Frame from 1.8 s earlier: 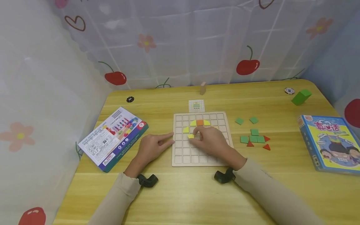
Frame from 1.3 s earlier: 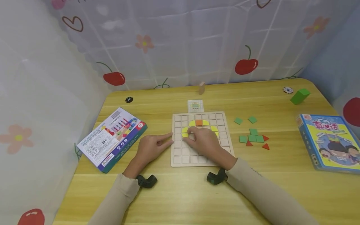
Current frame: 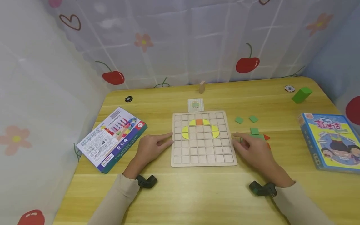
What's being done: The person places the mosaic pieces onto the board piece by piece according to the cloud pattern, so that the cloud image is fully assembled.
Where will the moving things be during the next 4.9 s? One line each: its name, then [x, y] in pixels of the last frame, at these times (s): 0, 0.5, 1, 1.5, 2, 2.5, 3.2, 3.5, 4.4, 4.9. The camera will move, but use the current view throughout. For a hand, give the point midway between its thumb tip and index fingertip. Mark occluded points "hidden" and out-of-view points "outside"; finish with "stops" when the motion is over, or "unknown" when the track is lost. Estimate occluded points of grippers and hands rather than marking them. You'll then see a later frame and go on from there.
green square tile: [241, 139] [243, 138] [240, 138] [206, 134] [194, 129] stops
right hand: [234, 140] [245, 139] [241, 138] [208, 135] [196, 129] [194, 129] [200, 127] [215, 131] [263, 139] [262, 139]

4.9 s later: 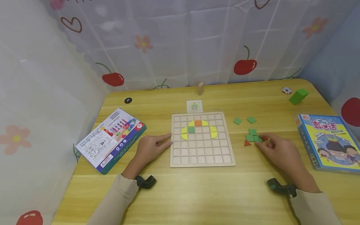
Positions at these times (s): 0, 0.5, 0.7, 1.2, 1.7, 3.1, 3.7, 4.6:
green square tile: [258, 139] [258, 139] [258, 139] [259, 139] [246, 137] [198, 129] stops
right hand: [260, 140] [260, 141] [260, 139] [260, 140] [247, 138] [200, 129] [210, 125] [262, 129]

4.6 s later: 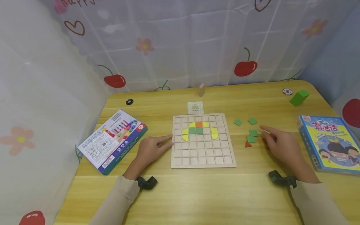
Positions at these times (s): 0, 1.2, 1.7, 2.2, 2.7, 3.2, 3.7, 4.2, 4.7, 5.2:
green square tile: [253, 133] [254, 132] [236, 131] [209, 127] [207, 130] stops
right hand: [263, 130] [259, 132] [240, 133] [213, 128] [210, 130] [210, 132] [222, 135] [255, 137] stops

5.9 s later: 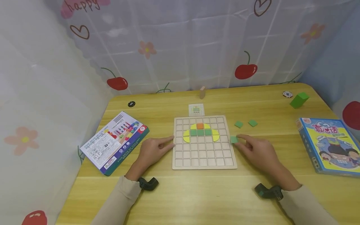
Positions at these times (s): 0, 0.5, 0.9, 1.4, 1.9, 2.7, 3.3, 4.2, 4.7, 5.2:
green square tile: [233, 139] [211, 139] stops
green square tile: [238, 124] [238, 124] [238, 124] [238, 124] [238, 124] [238, 124] [221, 126] [201, 138] stops
right hand: [238, 141] [215, 140] [212, 139] [215, 138] [239, 124] [240, 125] [223, 128] [203, 139] [215, 134] [255, 122]

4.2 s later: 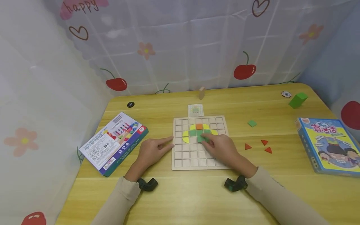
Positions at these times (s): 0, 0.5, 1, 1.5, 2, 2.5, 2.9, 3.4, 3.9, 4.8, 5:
green square tile: [252, 124] [252, 124] [251, 123] [251, 123] [241, 123] [202, 136] [194, 139] stops
right hand: [202, 140] [214, 134] [254, 122] [255, 125] [244, 124] [206, 137] [196, 140] [196, 140] [225, 143] [245, 147] [246, 148]

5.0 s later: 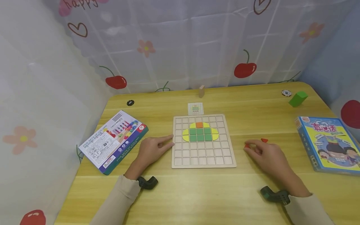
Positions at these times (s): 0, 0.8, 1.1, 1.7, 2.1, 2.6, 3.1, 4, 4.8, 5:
red triangle tile: [247, 146] [200, 145] [195, 145] stops
red triangle tile: [264, 140] [264, 140] [264, 140] [264, 140] [264, 140] [264, 140] [263, 139] [202, 146] stops
right hand: [246, 146] [199, 147] [194, 146] [194, 148] [219, 144] [268, 142] [265, 141] [204, 147] [221, 145] [236, 144]

